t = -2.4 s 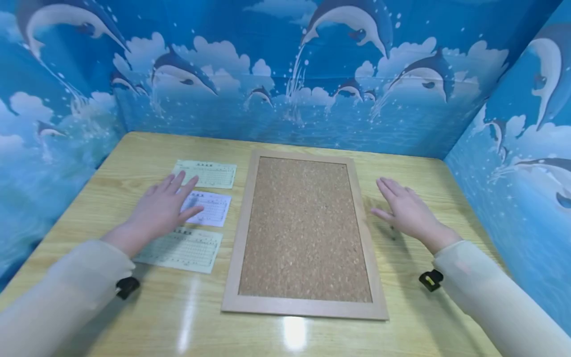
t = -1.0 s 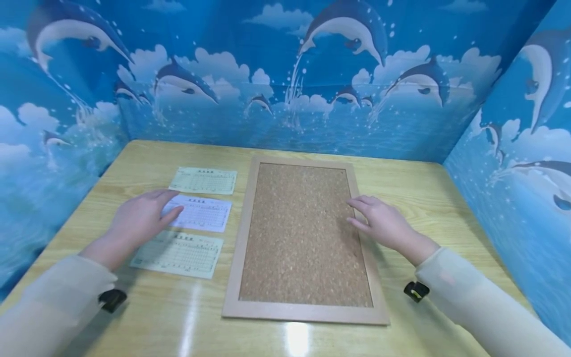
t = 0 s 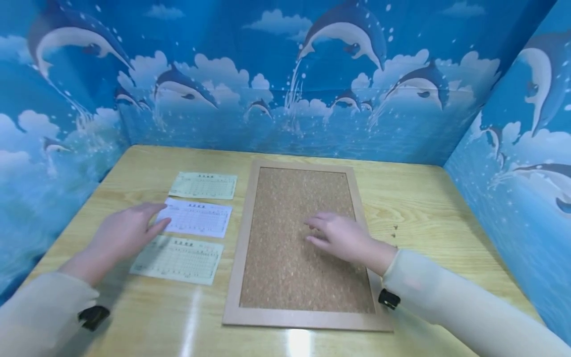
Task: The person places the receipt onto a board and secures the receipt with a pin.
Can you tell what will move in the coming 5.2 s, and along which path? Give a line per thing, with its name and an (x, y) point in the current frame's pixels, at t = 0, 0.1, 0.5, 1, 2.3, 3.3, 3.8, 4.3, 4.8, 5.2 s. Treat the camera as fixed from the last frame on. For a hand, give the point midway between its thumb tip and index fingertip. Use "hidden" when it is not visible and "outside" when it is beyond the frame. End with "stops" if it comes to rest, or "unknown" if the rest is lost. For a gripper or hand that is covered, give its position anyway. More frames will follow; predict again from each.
left hand: (166, 213) (164, 215) (161, 218) (156, 223) (152, 238) (152, 244) (150, 248) stops
right hand: (304, 231) (300, 233) (290, 238) (279, 244) (245, 256) (231, 261) (230, 263) (229, 265) (220, 267) (211, 273)

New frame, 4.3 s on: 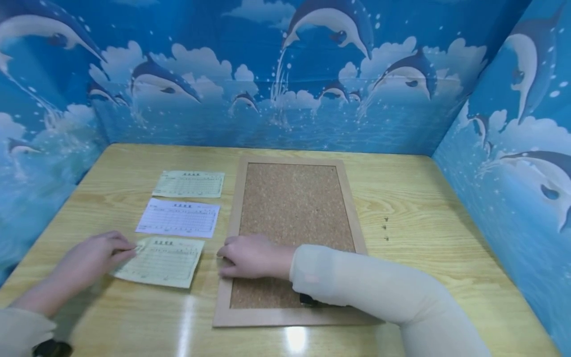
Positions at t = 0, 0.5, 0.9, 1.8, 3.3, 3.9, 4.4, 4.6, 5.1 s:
pale green paper receipt: (161, 261) (158, 259) (163, 260) (165, 264) (184, 254) (197, 249) (214, 243) (221, 240) (239, 233)
left hand: (134, 255) (132, 254) (135, 255) (135, 254) (145, 254) (155, 248) (172, 243) (180, 239) (199, 231)
right hand: (218, 267) (208, 270) (199, 276) (205, 267) (229, 249) (239, 240) (255, 235) (262, 233) (279, 228)

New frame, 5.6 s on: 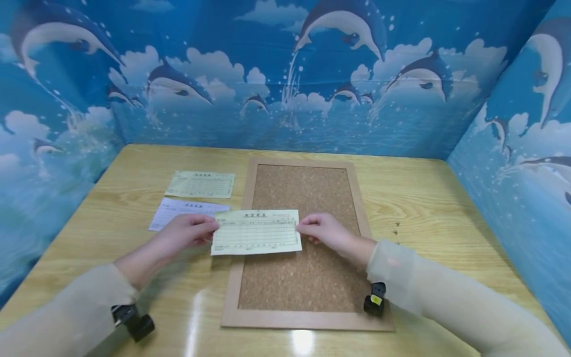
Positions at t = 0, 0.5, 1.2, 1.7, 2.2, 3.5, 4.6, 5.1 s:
pale green paper receipt: (257, 232) (265, 225) (281, 220) (288, 216) (293, 213) (302, 204) (303, 194) (301, 189)
left hand: (219, 227) (228, 220) (244, 214) (252, 211) (256, 209) (267, 197) (269, 188) (268, 183)
right hand: (295, 230) (304, 223) (320, 219) (326, 216) (329, 214) (338, 205) (337, 194) (334, 190)

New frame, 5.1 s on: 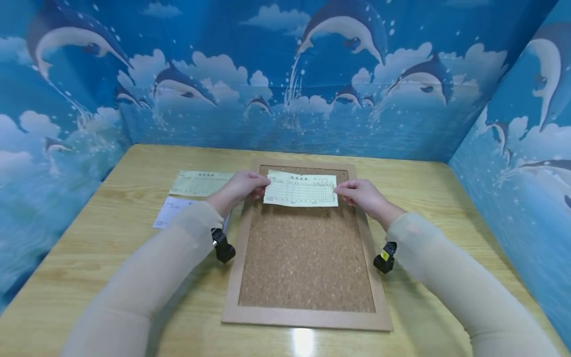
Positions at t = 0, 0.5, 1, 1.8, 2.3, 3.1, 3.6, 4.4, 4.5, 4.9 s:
left hand: (270, 183) (273, 183) (275, 185) (276, 182) (278, 179) (279, 177) (290, 200) unknown
right hand: (335, 191) (335, 191) (335, 192) (335, 188) (335, 190) (334, 186) (329, 192) (318, 203) unknown

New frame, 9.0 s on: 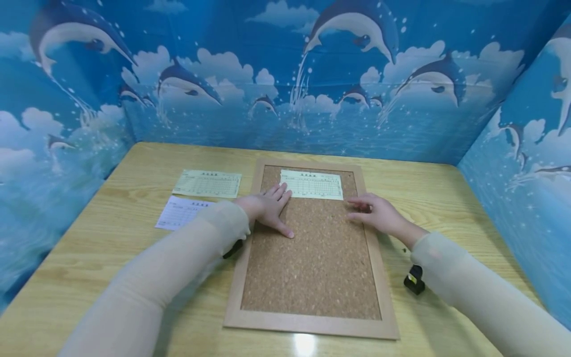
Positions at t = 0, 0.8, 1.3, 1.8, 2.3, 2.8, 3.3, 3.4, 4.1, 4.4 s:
right hand: (346, 207) (362, 209) (374, 209) (387, 209) (400, 212) (408, 218) (411, 225) stops

